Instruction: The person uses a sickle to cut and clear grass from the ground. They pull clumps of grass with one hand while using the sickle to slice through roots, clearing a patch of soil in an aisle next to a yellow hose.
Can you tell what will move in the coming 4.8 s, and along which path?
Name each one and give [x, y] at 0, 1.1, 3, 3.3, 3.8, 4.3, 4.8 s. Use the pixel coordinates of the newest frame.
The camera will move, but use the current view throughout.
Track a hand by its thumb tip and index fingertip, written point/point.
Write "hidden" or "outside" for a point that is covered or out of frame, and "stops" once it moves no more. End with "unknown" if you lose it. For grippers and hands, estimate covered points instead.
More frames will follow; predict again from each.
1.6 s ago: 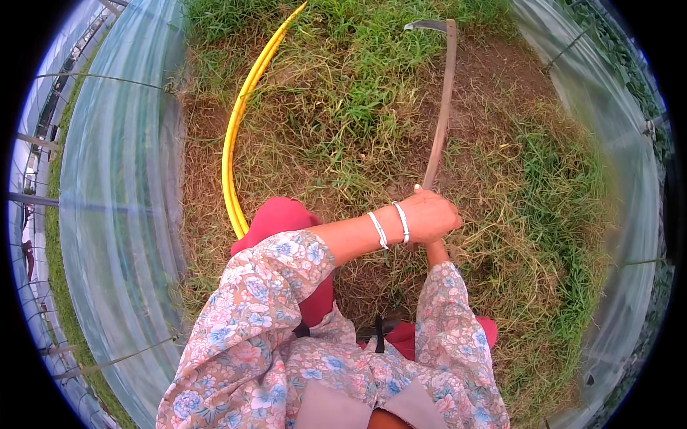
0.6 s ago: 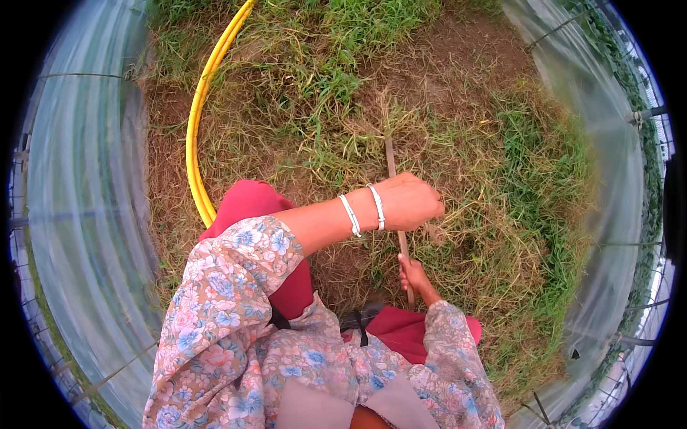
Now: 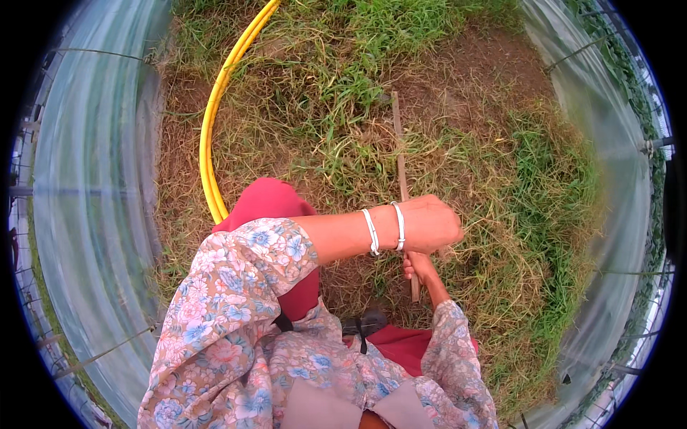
wooden-handled sickle: [401, 172] [379, 166] [421, 179] [474, 93] [459, 118] [431, 174] [425, 178]
left hand: [436, 239]/[444, 230] [420, 211]/[426, 208] [432, 228]/[439, 219] [444, 236]/[448, 229] [431, 232]/[437, 226] stops
right hand: [406, 246]/[407, 258] [385, 244]/[389, 255] [437, 273]/[439, 280] [438, 229]/[435, 233] [424, 218]/[422, 226] [440, 273]/[443, 283] [466, 283]/[471, 285]

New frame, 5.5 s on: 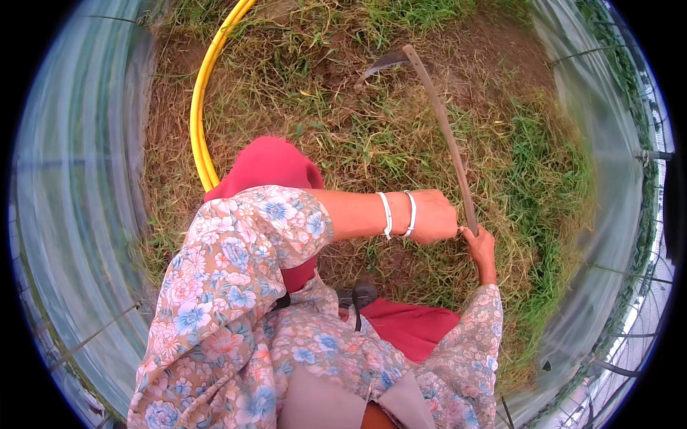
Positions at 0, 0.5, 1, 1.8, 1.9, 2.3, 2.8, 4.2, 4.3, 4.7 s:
wooden-handled sickle: [445, 127] [523, 212] [479, 255] [367, 135] [387, 147] [421, 128] [344, 74] [370, 90] [389, 58] [317, 77]
left hand: [427, 232]/[432, 227] [415, 251]/[419, 247] [409, 250]/[414, 245] [426, 236]/[430, 234] [428, 234]/[432, 232] [424, 227]/[425, 222] [425, 219]/[427, 211] [429, 179]/[430, 175] [428, 183]/[429, 178] [423, 191]/[427, 184]
right hand: [468, 234]/[474, 237] [492, 312]/[493, 318] [490, 338]/[493, 336] [390, 209]/[397, 208] [417, 237]/[423, 235] [446, 248]/[447, 248] [337, 148]/[340, 164] [359, 188]/[360, 199] [362, 154]/[363, 167] [324, 158]/[329, 166]

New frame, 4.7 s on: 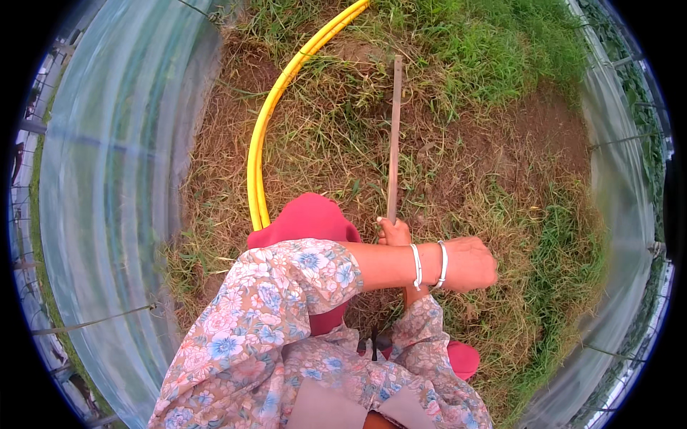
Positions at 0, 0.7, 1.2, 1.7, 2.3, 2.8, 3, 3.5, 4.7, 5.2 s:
wooden-handled sickle: [395, 139] [421, 140] [501, 122] [399, 138] [416, 101] [386, 155] [411, 190] [394, 187] [472, 121] [407, 183]
left hand: [470, 283]/[475, 278] [478, 289]/[480, 285] [471, 289]/[474, 285] [476, 274]/[480, 270] [482, 278]/[483, 274] [481, 276]/[484, 273] [479, 275]/[481, 271] [479, 282]/[482, 278] [476, 273]/[479, 269] [478, 259]/[481, 253]
right hand: [382, 220]/[384, 228] [411, 220]/[414, 228] [434, 167]/[427, 181] [391, 217]/[397, 222] [383, 174]/[383, 186] [381, 244]/[381, 247] [396, 291]/[400, 292] [391, 265]/[394, 270] [409, 164]/[408, 170] [385, 269]/[388, 268]

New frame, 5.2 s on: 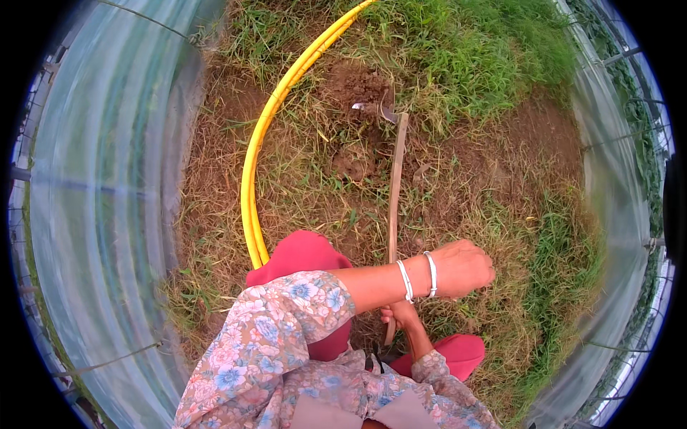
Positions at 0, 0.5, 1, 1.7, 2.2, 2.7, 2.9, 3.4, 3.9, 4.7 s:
wooden-handled sickle: [394, 204] [381, 133] [458, 137] [512, 211] [419, 223] [412, 220] [452, 200] [476, 200] [407, 220] [423, 191]
left hand: [471, 283]/[475, 277] [474, 287]/[475, 281] [469, 286]/[472, 282] [469, 295]/[471, 291] [466, 300]/[468, 296] [470, 288]/[475, 285] [471, 291]/[474, 287] [474, 303]/[476, 300] stops
right hand: [380, 293]/[383, 291] [361, 197]/[363, 200] [406, 224]/[410, 226] [418, 270]/[418, 270] [391, 288]/[390, 289] [381, 283]/[380, 286] [399, 270]/[401, 271] [400, 264]/[402, 265] [381, 289]/[382, 288] [386, 256]/[387, 257]

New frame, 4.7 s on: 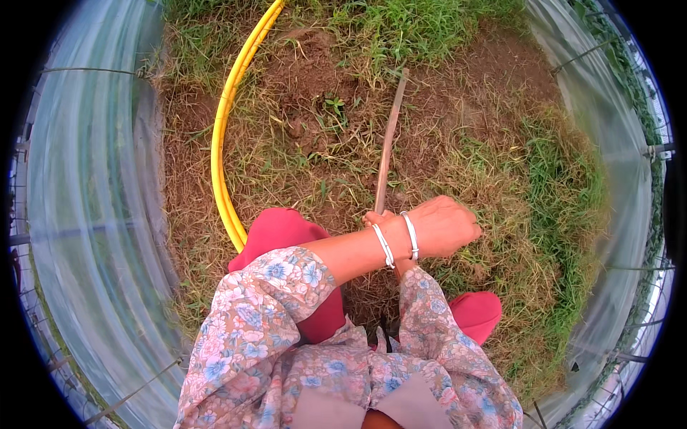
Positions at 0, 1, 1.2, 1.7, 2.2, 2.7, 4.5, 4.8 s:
wooden-handled sickle: [388, 145] [471, 201] [464, 156] [512, 244] [493, 211] [457, 172] [501, 166] [429, 170]
left hand: [459, 238]/[459, 232] [465, 242]/[469, 239] [463, 241]/[468, 239] [463, 243]/[466, 239] [467, 256]/[468, 254] [459, 274]/[461, 272] [483, 276]/[488, 272] [484, 255]/[487, 251]
right hand: [368, 218]/[370, 220] [494, 318]/[504, 306] [482, 275]/[491, 261] [523, 328]/[531, 316] [516, 305]/[526, 290] [486, 277]/[490, 262] [439, 181]/[438, 190] [398, 242]/[397, 236]

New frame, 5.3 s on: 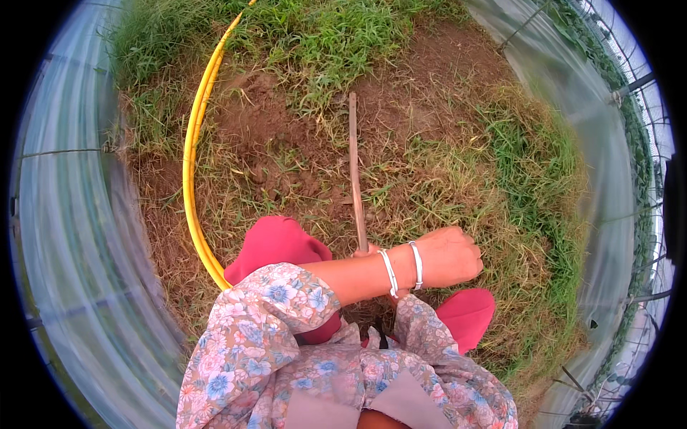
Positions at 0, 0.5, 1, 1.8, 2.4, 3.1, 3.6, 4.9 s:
wooden-handled sickle: [354, 172] [343, 190] [368, 215] [450, 137] [470, 141] [386, 145] [366, 154] [428, 123]
left hand: [461, 269]/[462, 264] [460, 259]/[458, 253] [469, 247]/[468, 244] [458, 253]/[457, 247] [453, 254]/[455, 249] [436, 224]/[441, 221] [448, 209]/[450, 205] [453, 210]/[453, 205]
right hand: [356, 252]/[359, 253] [354, 267]/[358, 269] [387, 305]/[391, 301] [400, 163]/[400, 168] [416, 148]/[416, 154] [361, 220]/[366, 221] [347, 226]/[350, 227] [390, 179]/[392, 182]

